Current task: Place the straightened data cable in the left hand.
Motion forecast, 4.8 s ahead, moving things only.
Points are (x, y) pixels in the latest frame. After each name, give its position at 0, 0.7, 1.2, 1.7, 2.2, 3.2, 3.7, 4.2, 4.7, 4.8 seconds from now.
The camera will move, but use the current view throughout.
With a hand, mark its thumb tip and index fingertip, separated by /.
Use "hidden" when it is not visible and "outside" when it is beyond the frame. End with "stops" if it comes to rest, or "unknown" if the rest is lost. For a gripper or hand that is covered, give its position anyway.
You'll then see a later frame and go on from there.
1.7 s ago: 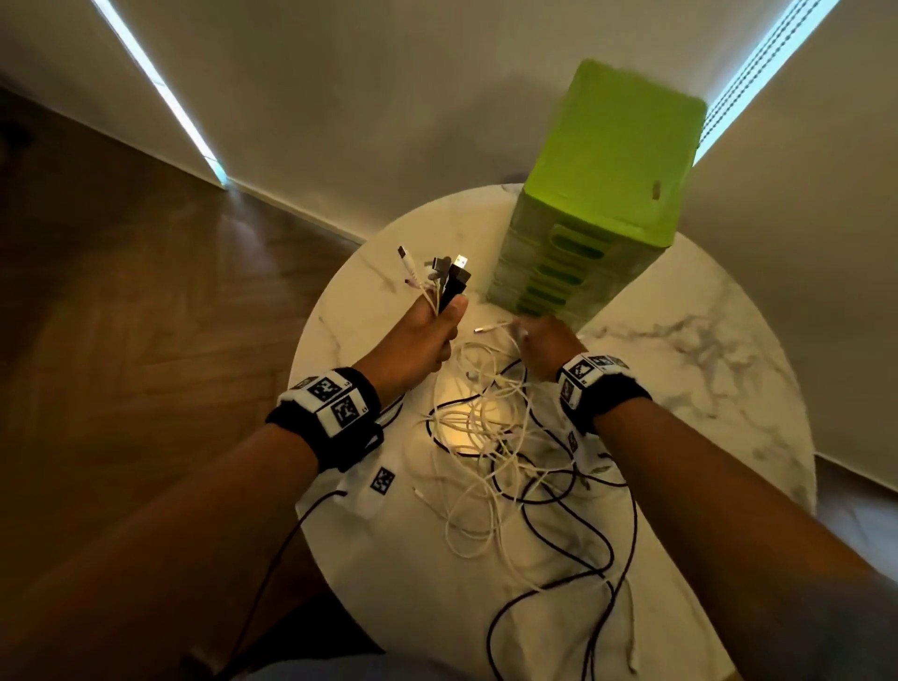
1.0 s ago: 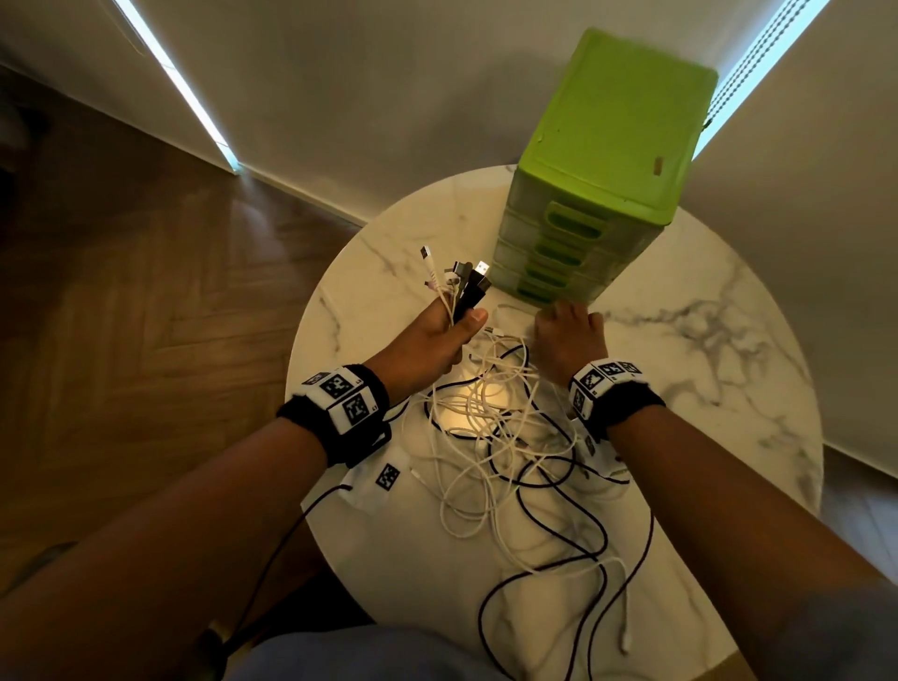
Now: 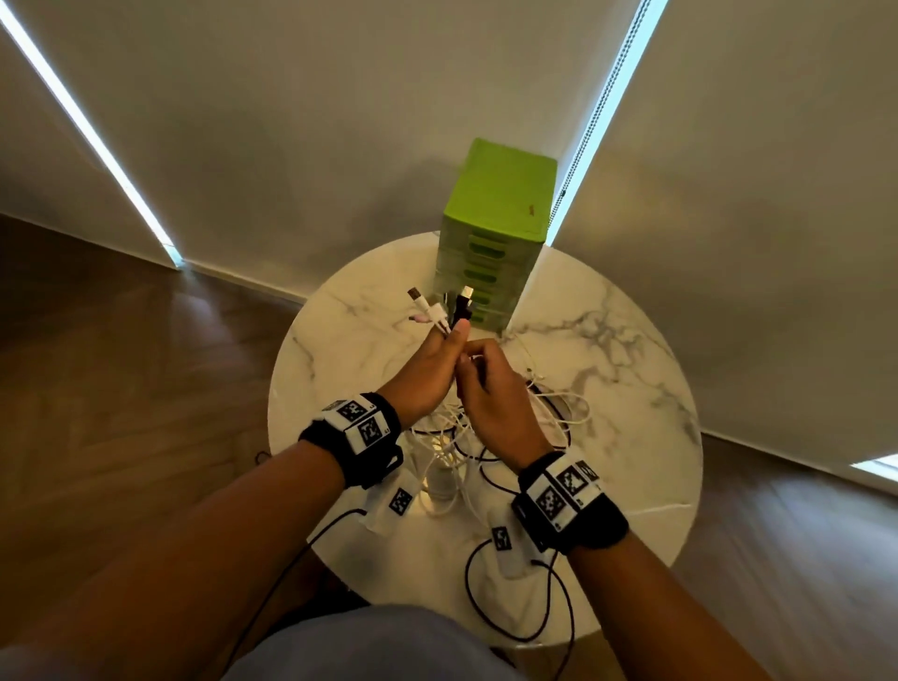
bundle of black and white data cables: (449, 323) (315, 232) (409, 281) (321, 205) (421, 292) (403, 275) (423, 293) (397, 276) (340, 260) (350, 270)
white data cable: (470, 368) (419, 357) (406, 329) (427, 352) (434, 311) (451, 277) (430, 329) (429, 327) (383, 295) (391, 307)
left hand: (468, 318)/(475, 329) (324, 210)/(343, 252) (412, 267)/(453, 301) (322, 183)/(337, 215) (440, 283)/(446, 320) (420, 273)/(426, 279) (440, 294)/(437, 317) (410, 270)/(412, 276) (368, 247)/(363, 237) (378, 263)/(371, 250)
right hand: (461, 357)/(457, 359) (465, 364)/(468, 385) (416, 332)/(416, 356) (462, 385)/(469, 411) (448, 303)/(444, 324) (486, 296)/(487, 319) (431, 351)/(447, 361) (443, 365)/(447, 345) (468, 373)/(473, 364) (428, 357)/(438, 348)

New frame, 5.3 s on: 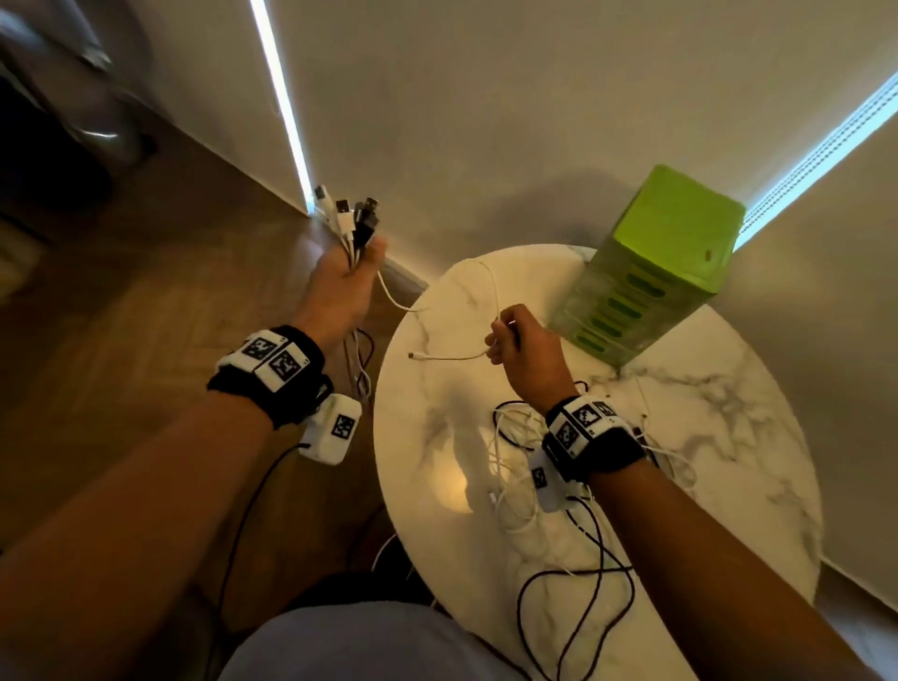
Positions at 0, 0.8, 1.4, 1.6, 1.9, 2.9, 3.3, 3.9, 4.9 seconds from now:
bundle of black and white data cables: (352, 253) (317, 307) (256, 274) (259, 268) (305, 287) (327, 289) (328, 299) (372, 286) (474, 333)
white data cable: (491, 281) (336, 383) (360, 361) (311, 404) hidden hidden hidden hidden hidden
left hand: (382, 235)/(387, 264) (353, 308)/(338, 326) (279, 250)/(295, 272) (280, 246)/(289, 278) (318, 264)/(325, 298) (344, 282)/(360, 320) (368, 263)/(366, 276) (345, 321)/(355, 318) (498, 328)/(518, 361)
right hand: (501, 323)/(499, 331) (326, 368)/(327, 361) (365, 376)/(371, 399) (370, 456)/(392, 426) (312, 352)/(334, 299) (311, 353)/(319, 306) (322, 322)/(316, 330) (351, 295)/(345, 317) (424, 390)/(428, 386)

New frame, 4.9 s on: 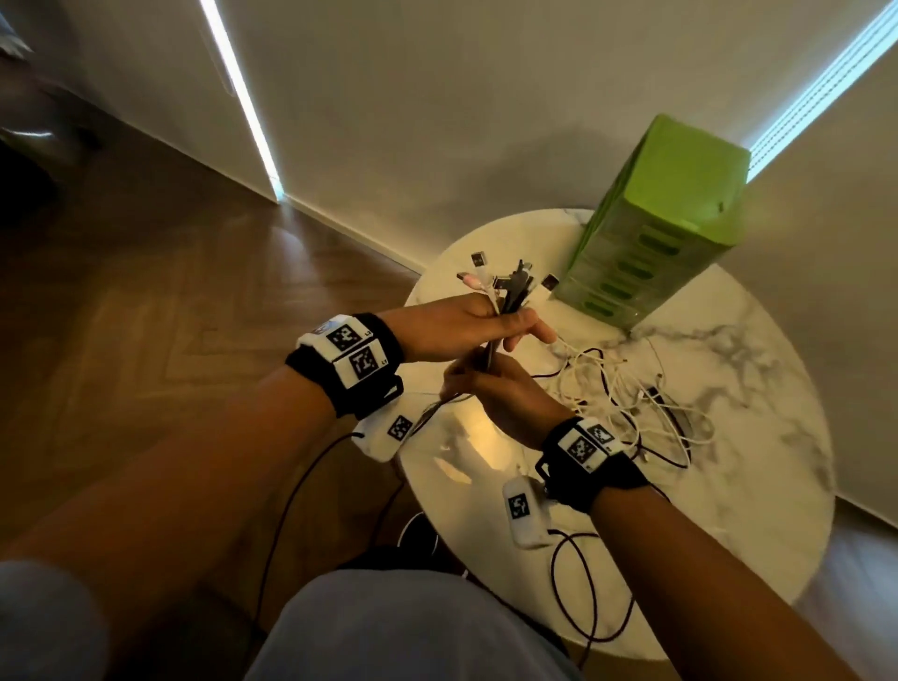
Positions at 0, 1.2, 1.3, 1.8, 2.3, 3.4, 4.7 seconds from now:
bundle of black and white data cables: (500, 316) (661, 343) (657, 348) (653, 353) (673, 350) (642, 323) (609, 289)
white data cable: hidden (656, 403) (658, 406) (778, 372) (689, 399) (658, 369) (632, 385)
left hand: (529, 309)/(550, 340) (680, 345)/(674, 370) (675, 348)/(671, 372) (668, 372)/(668, 366) (702, 345)/(689, 377) (668, 320)/(658, 366) (642, 291)/(627, 300)
right hand: (452, 381)/(455, 376) (678, 411)/(665, 407) (677, 411)/(667, 406) (785, 365)/(785, 358) (693, 389)/(712, 386) (664, 352)/(653, 389) (630, 388)/(618, 423)

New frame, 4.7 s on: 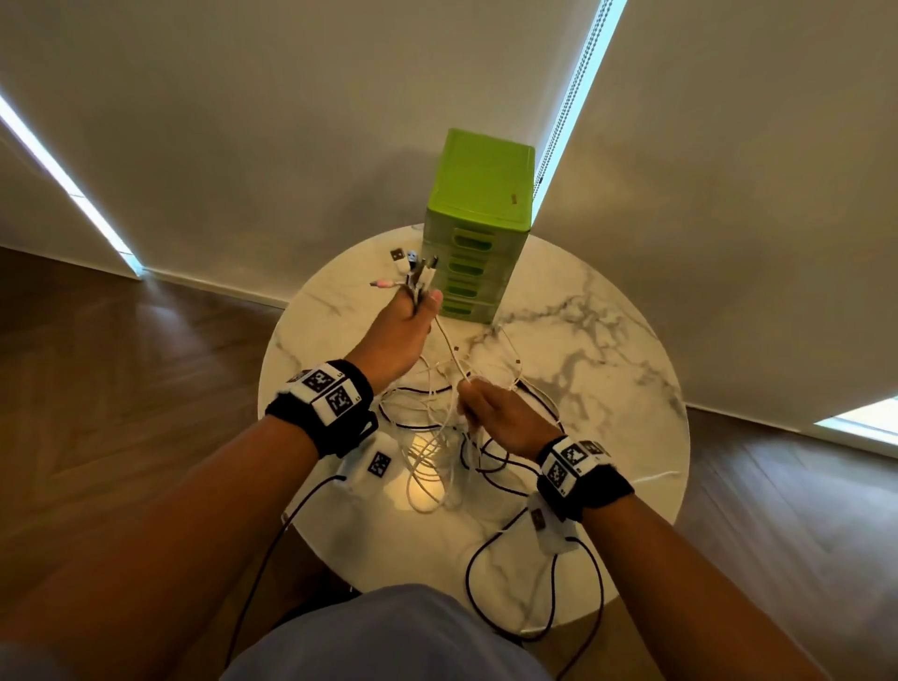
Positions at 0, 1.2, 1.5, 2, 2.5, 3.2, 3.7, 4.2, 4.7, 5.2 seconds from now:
bundle of black and white data cables: (417, 295) (157, 299) (45, 329) (40, 369) (71, 366) (139, 356) (197, 324) (236, 345) (297, 333) (379, 306)
white data cable: (463, 376) (277, 355) (195, 394) (231, 432) (148, 421) hidden hidden hidden hidden hidden
left hand: (440, 290)/(440, 301) (188, 270)/(204, 302) (70, 282)/(105, 320) (61, 337)/(89, 369) (88, 331)/(109, 366) (147, 329)/(194, 340) (161, 380)/(154, 380) (220, 325)/(275, 324) (306, 320)/(309, 369) (396, 301)/(389, 329)
right hand: (463, 379)/(465, 414) (297, 351)/(296, 357) (203, 381)/(198, 383) (269, 473)/(276, 465) (162, 363)/(143, 357) (156, 377)/(129, 375) (160, 338)/(112, 390) (242, 386)/(223, 382) (260, 399)/(285, 405) (400, 412)/(402, 404)

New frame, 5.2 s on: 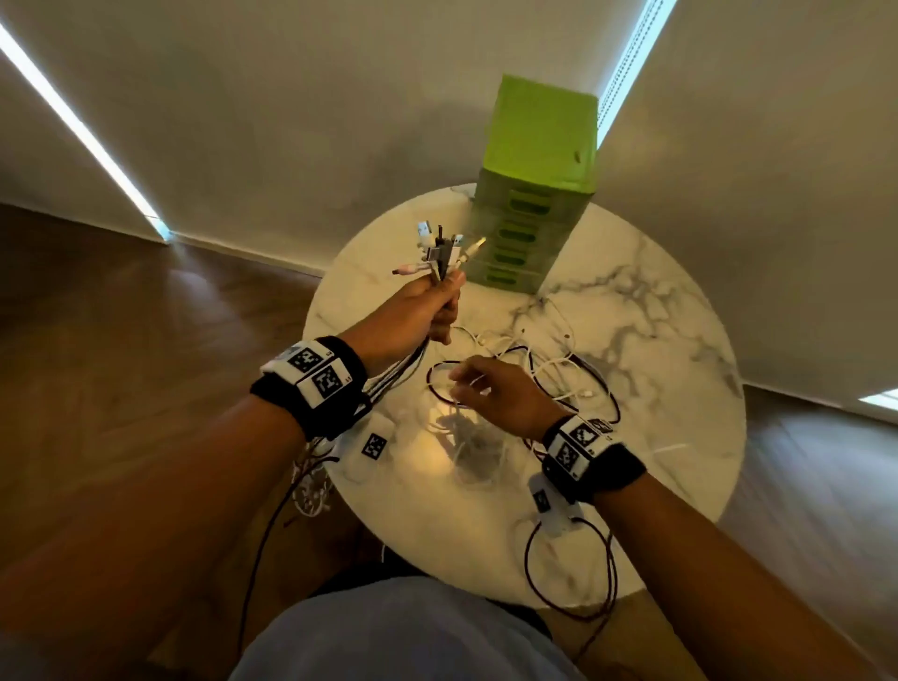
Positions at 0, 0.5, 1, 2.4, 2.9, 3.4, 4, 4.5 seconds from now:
bundle of black and white data cables: (438, 278) (537, 301) (534, 300) (489, 280) (458, 265) (471, 280) (395, 208) (478, 278)
thin white data cable: hidden (524, 401) (524, 401) (529, 332) (507, 331) (504, 326) (493, 350) (510, 319)
left hand: (455, 272)/(449, 303) (550, 301)/(539, 325) (547, 301)/(537, 322) (513, 270)/(512, 302) (482, 257)/(478, 288) (493, 269)/(494, 313) (410, 189)/(415, 228) (492, 269)/(519, 296)
right hand: (451, 389)/(452, 380) (567, 427)/(573, 441) (580, 436)/(576, 439) (534, 312)/(554, 275) (512, 334)/(507, 358) (497, 322)/(485, 336) (506, 368)/(515, 398) (517, 282)/(505, 304)

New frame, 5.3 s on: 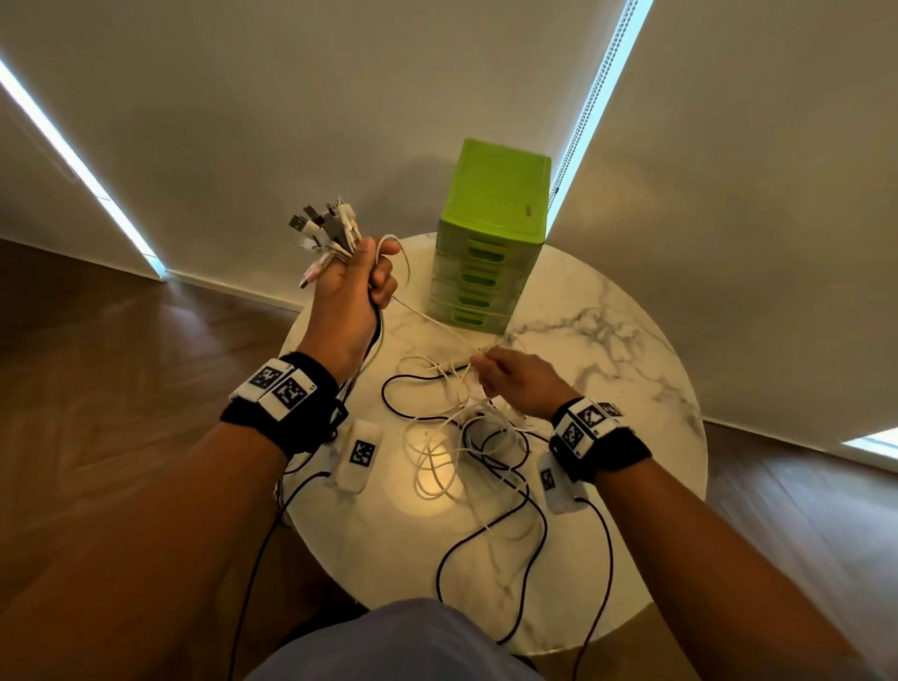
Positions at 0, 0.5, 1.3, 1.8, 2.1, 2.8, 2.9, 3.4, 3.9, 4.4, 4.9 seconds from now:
bundle of black and white data cables: (347, 256) (420, 307) (348, 259) (431, 321) (435, 323) (374, 287) (387, 293) (246, 313) (25, 372) (66, 380) (38, 379)
thin white data cable: (463, 341) (459, 339) (454, 345) (471, 323) (469, 338) (472, 295) (464, 304) (372, 279) (193, 452) (121, 427) (137, 456)
left hand: (367, 241)/(397, 253) (464, 294)/(464, 323) (370, 245)/(385, 268) (453, 314)/(454, 338) (460, 323)/(468, 341) (399, 284)/(391, 313) (413, 290)/(408, 316) (297, 297)/(296, 323) (44, 336)/(90, 358) (94, 356)/(124, 381) (62, 342)/(78, 378)
right hand: (472, 352)/(484, 384) (449, 325)/(452, 360) (508, 364)/(498, 383) (478, 324)/(470, 344) (467, 331)/(467, 349) (497, 367)/(499, 362) (499, 364)/(497, 377) (376, 356)/(377, 361) (298, 510)/(276, 509) (119, 433)/(130, 398) (227, 441)/(182, 443)

